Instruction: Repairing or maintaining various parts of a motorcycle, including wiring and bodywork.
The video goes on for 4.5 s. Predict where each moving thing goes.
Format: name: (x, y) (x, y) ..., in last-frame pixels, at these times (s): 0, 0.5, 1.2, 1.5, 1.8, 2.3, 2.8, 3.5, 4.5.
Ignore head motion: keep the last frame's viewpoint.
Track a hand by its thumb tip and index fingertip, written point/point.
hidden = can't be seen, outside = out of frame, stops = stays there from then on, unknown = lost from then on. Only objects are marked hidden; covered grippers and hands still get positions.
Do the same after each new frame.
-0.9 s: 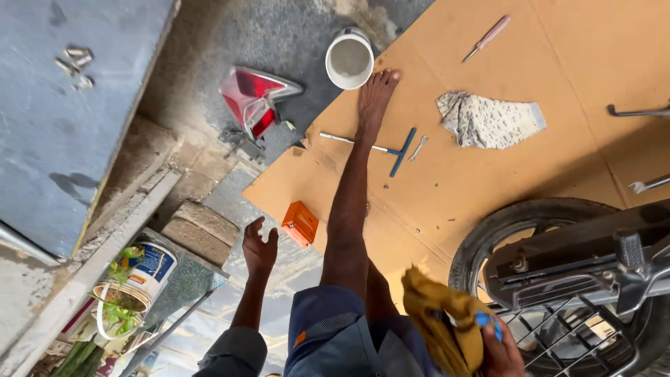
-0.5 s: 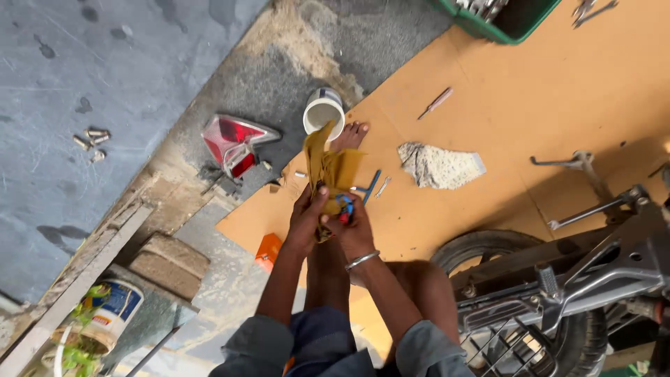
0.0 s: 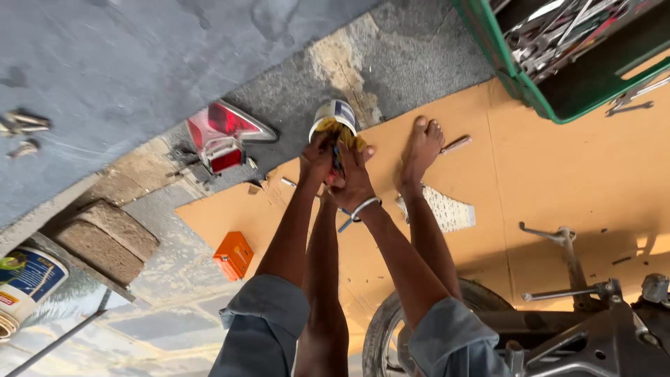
mustard-yellow cloth with blue and red patches: (339, 145) (339, 130) (342, 132) (344, 141) (344, 155) (343, 159) (325, 153) (321, 137) (315, 140)
left hand: (329, 142)/(327, 135) (330, 142)/(328, 130) (338, 136)/(335, 128) (330, 139)/(334, 134) (332, 148)/(336, 146) (332, 137)/(331, 138) (312, 137)/(315, 139) (302, 127)/(321, 122) (301, 130)/(312, 122)
right hand: (328, 186)/(339, 143) (335, 141)/(338, 120) (351, 166)/(341, 146) (362, 131)/(362, 133) (352, 115)/(343, 118) (339, 115)/(340, 122) (319, 120)/(318, 130) (315, 128)/(322, 135) (311, 124)/(318, 129)

